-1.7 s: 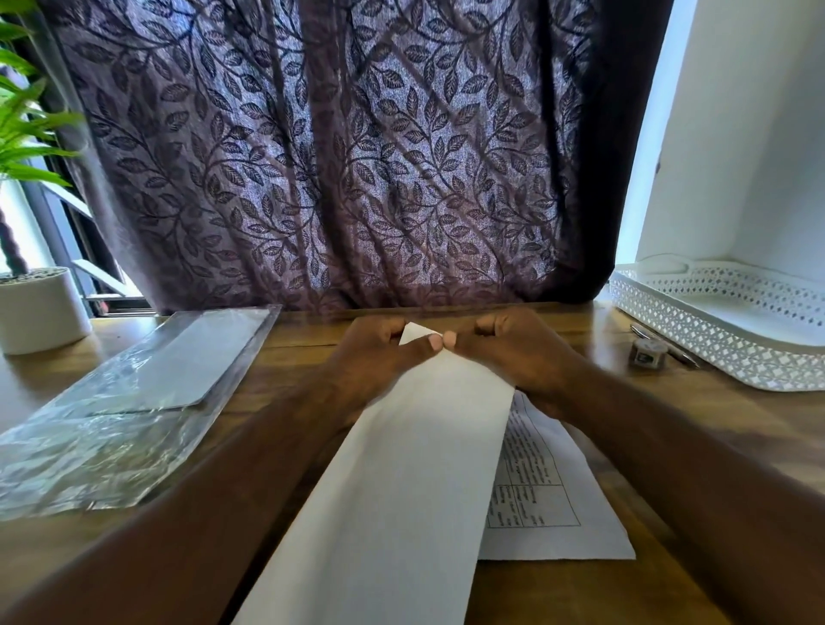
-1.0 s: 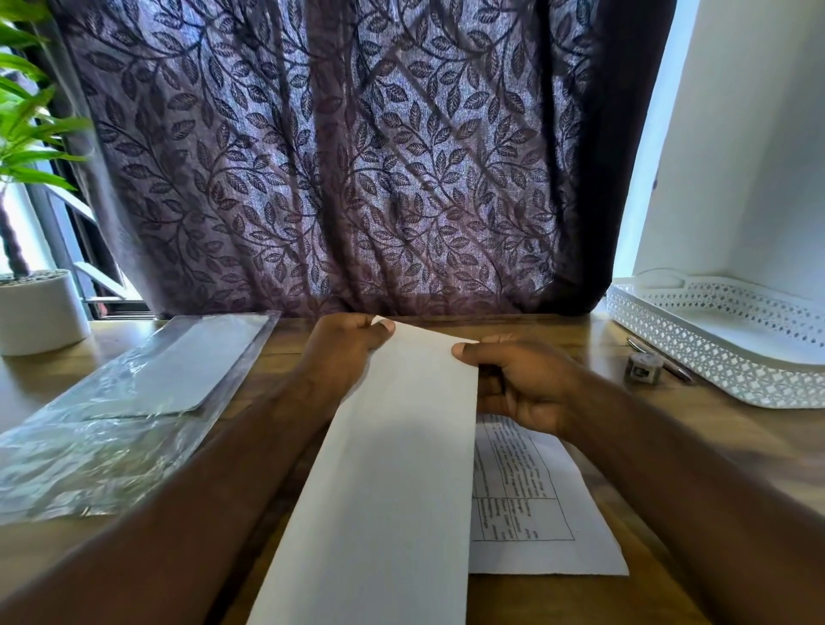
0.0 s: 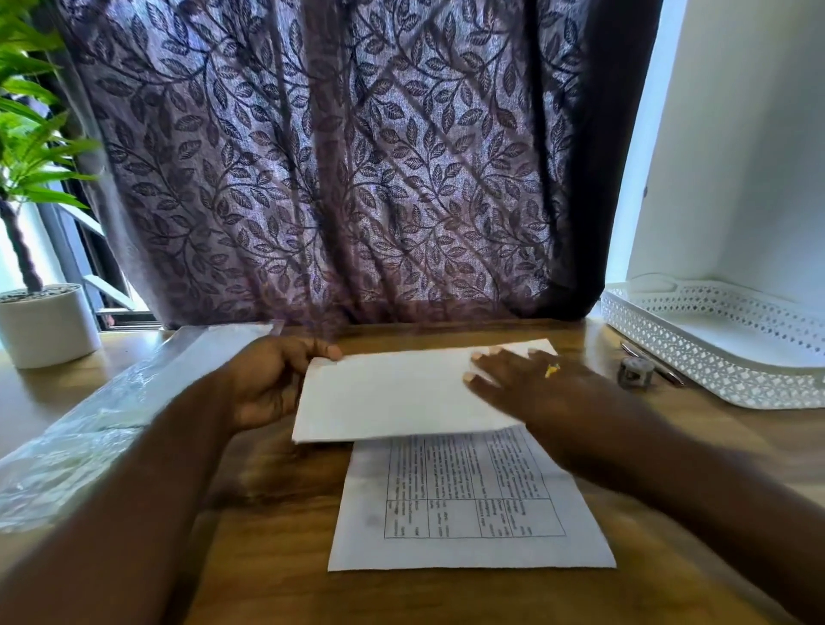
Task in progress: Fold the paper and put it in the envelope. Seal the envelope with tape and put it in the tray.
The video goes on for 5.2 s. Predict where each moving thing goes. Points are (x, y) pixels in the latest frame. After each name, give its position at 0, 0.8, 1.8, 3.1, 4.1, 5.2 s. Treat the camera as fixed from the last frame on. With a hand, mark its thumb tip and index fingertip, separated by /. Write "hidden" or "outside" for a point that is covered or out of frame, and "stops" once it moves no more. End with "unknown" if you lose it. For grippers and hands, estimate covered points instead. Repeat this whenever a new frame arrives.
white envelope: (425, 390) (496, 464) stops
patterned tape roll: (635, 372) (603, 363) (541, 372) (529, 378) (542, 378) (541, 374)
left hand: (315, 371)/(341, 363) (408, 374)/(413, 363) (523, 378)/(529, 347) (497, 359)/(499, 364) (497, 362)/(501, 370) (524, 376)/(503, 360)
right hand: (548, 428)/(474, 377) (603, 360)/(585, 354) (543, 397)/(537, 378) (529, 400)/(516, 355) (525, 395)/(535, 373) (531, 396)/(535, 364)

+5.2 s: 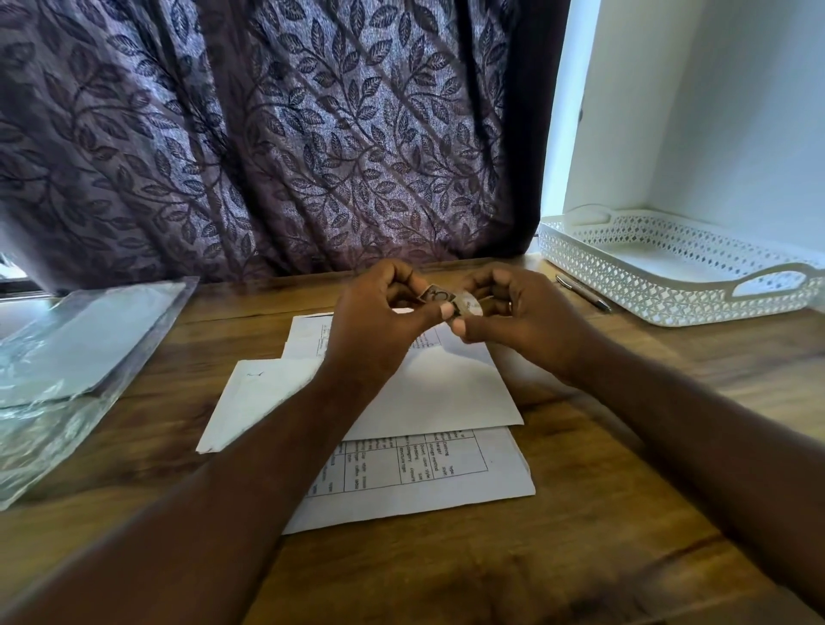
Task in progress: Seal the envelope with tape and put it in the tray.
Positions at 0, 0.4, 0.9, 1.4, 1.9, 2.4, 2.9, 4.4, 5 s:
patterned tape roll: (463, 305) (462, 305) (474, 303) (571, 306) stops
small piece of patterned tape: (434, 295) (435, 295) (428, 295) (461, 297) (463, 286) (478, 300) (473, 346) (453, 362) (455, 365)
left hand: (448, 310)/(424, 294) (441, 300)/(425, 295) (435, 299)/(421, 296) (447, 314)/(450, 297) (441, 288)/(453, 289) (427, 303)/(423, 297) (454, 403)/(430, 356) (459, 400)/(450, 340) (459, 404)/(446, 369)
right hand: (457, 330)/(462, 298) (452, 327)/(457, 298) (467, 324)/(463, 293) (561, 308)/(573, 294) (479, 267)/(483, 283) (482, 302)/(488, 314) (483, 330)/(492, 349) (444, 362)/(478, 352) (446, 365)/(475, 350)

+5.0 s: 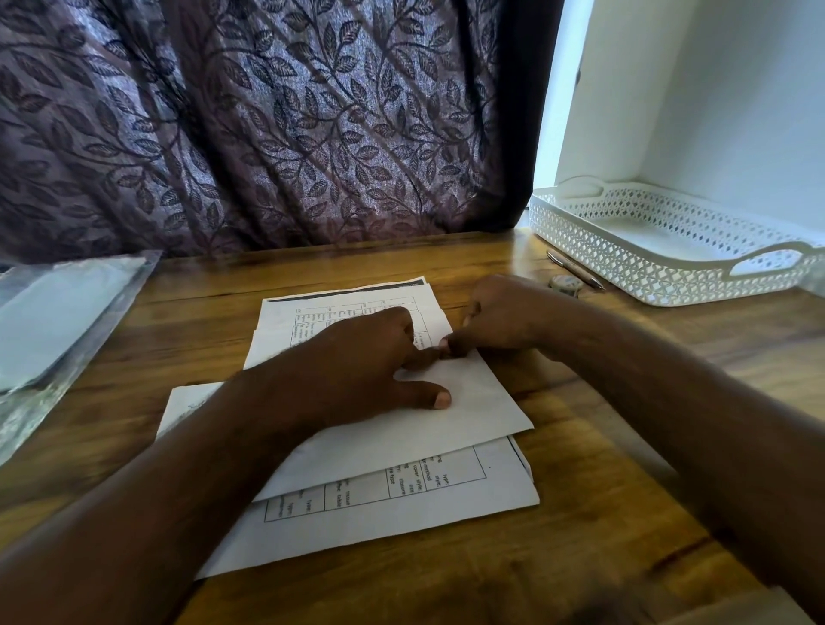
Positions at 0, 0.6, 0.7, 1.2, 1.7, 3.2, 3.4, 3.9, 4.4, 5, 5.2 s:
white envelope: (365, 432) (365, 432) (365, 432) (365, 432) (365, 432) (406, 337) (422, 315) (423, 290) (441, 268) (454, 266) (506, 257)
small piece of patterned tape: (446, 349) (448, 350) (450, 350) (455, 352) (457, 349) (497, 269) (518, 258) (523, 242) (542, 232) (565, 242) (617, 242)
left hand: (451, 392)/(436, 353) (451, 391)/(443, 350) (450, 390)/(450, 347) (448, 395)/(453, 360) (447, 394)/(448, 363) (319, 282)/(301, 304) (292, 271)/(300, 283) (298, 265)/(318, 272) (308, 279)/(322, 277) (313, 253)/(331, 257) (353, 243)/(371, 250)
right hand: (436, 349)/(467, 333) (445, 350)/(465, 321) (451, 350)/(464, 320) (447, 341)/(467, 320) (457, 355)/(467, 324) (497, 261)/(501, 272) (531, 255)/(520, 261) (534, 235)/(519, 244) (544, 232)/(538, 237) (570, 245)/(569, 251) (626, 247)/(623, 255)

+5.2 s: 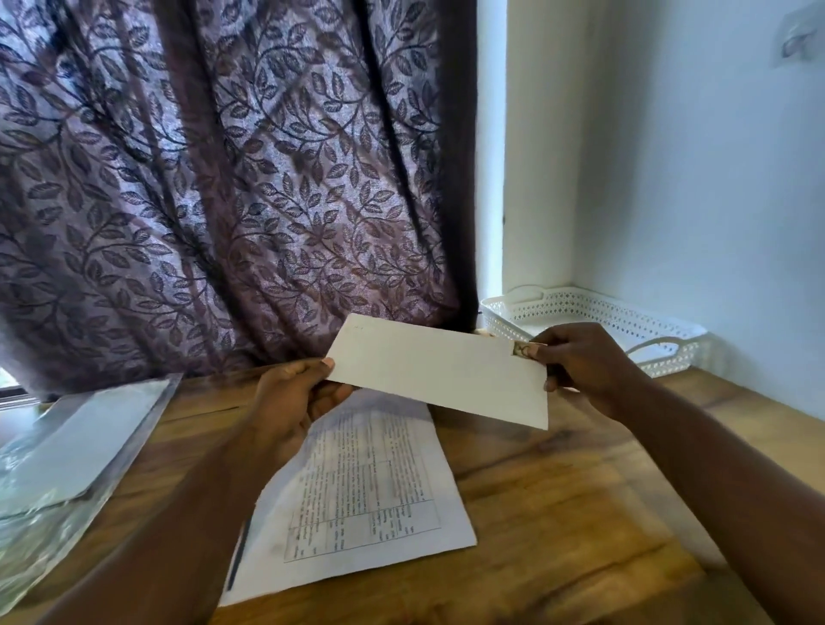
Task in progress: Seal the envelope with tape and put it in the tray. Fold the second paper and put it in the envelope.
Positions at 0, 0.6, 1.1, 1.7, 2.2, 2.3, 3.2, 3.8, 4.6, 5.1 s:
white envelope: (438, 369) (585, 299) (601, 305) (572, 332) (564, 337) (564, 337) (564, 337) hidden hidden hidden
small piece of patterned tape: (525, 349) (658, 278) (665, 273) (621, 324) hidden hidden hidden hidden hidden hidden
paper sheet printed with a table: (355, 474) (355, 474) (355, 474) (355, 474) (355, 474) (355, 474) (355, 474) (320, 467) (291, 473) (269, 494)
left hand: (332, 365)/(346, 368) (483, 312)/(489, 315) (498, 300)/(500, 322) (535, 338)/(517, 320) (508, 339)/(499, 322) (499, 338)/(492, 323) (300, 434)/(283, 404) (299, 443)/(289, 409) (266, 400)/(269, 396) (241, 397)/(262, 396)
right hand: (531, 353)/(530, 358) (663, 283)/(670, 281) (665, 278)/(667, 279) (629, 326)/(630, 330) (605, 309)/(602, 319) (587, 294)/(585, 302) (388, 401)/(408, 404) (395, 391)/(418, 399) (402, 365)/(393, 361) (407, 365)/(387, 377)

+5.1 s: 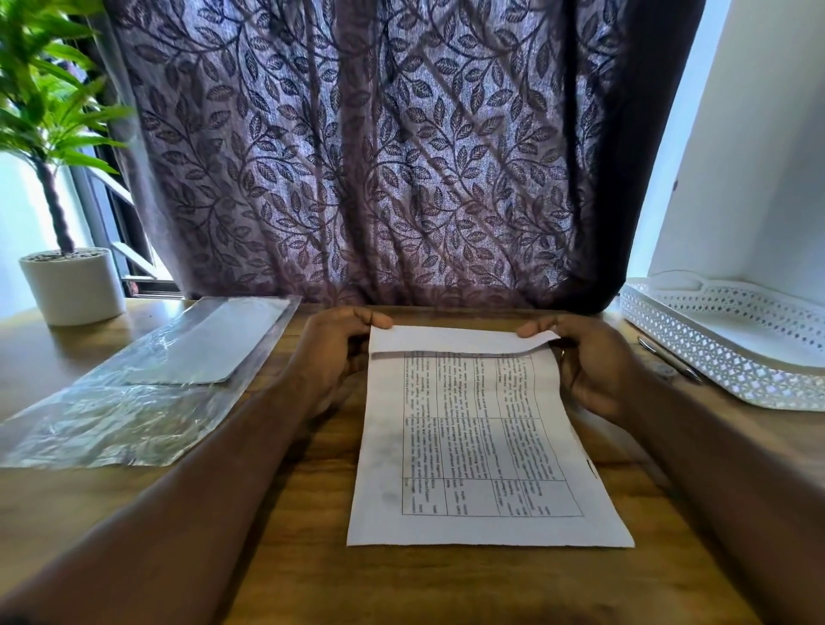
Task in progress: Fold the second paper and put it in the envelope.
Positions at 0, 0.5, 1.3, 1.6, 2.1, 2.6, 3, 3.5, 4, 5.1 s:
paper sheet printed with a table: (474, 419) (474, 427) (451, 426) (446, 430) (408, 435) (436, 413) (455, 410) (465, 392) (457, 381) (461, 408)
left hand: (368, 325)/(390, 327) (404, 343)/(406, 346) (405, 339)/(403, 343) (398, 339)/(398, 345) (462, 338)/(458, 342) (375, 320)/(375, 327) (380, 321)/(380, 334) (390, 337)/(390, 337) (381, 328)/(384, 322) (396, 353)/(400, 345)
right hand: (547, 327)/(523, 336) (520, 345)/(516, 332) (485, 346)/(494, 360) (515, 355)/(509, 364) (466, 342)/(470, 342) (513, 337)/(516, 338) (527, 333)/(529, 336) (543, 314)/(542, 321) (529, 330)/(516, 322) (512, 353)/(504, 332)

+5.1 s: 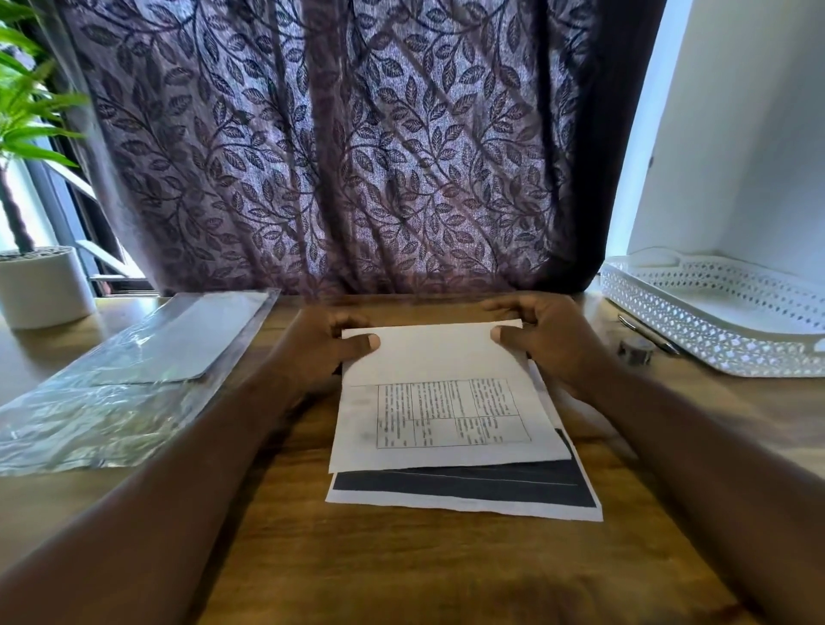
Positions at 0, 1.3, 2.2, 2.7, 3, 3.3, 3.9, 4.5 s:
paper sheet printed with a table: (442, 390) (420, 373) (450, 342) (435, 347) (431, 337) (433, 336) (435, 358) (426, 366)
left hand: (376, 340)/(380, 331) (391, 308)/(400, 297) (330, 291)/(346, 306) (369, 310)/(375, 298) (357, 309)/(366, 292) (351, 316)/(371, 306) (373, 336)/(375, 312) (416, 328)/(416, 327)
right hand: (493, 334)/(484, 313) (477, 315)/(473, 316) (529, 297)/(525, 292) (511, 301)/(509, 291) (504, 312)/(493, 296) (511, 318)/(496, 305) (500, 329)/(496, 292) (430, 328)/(426, 337)

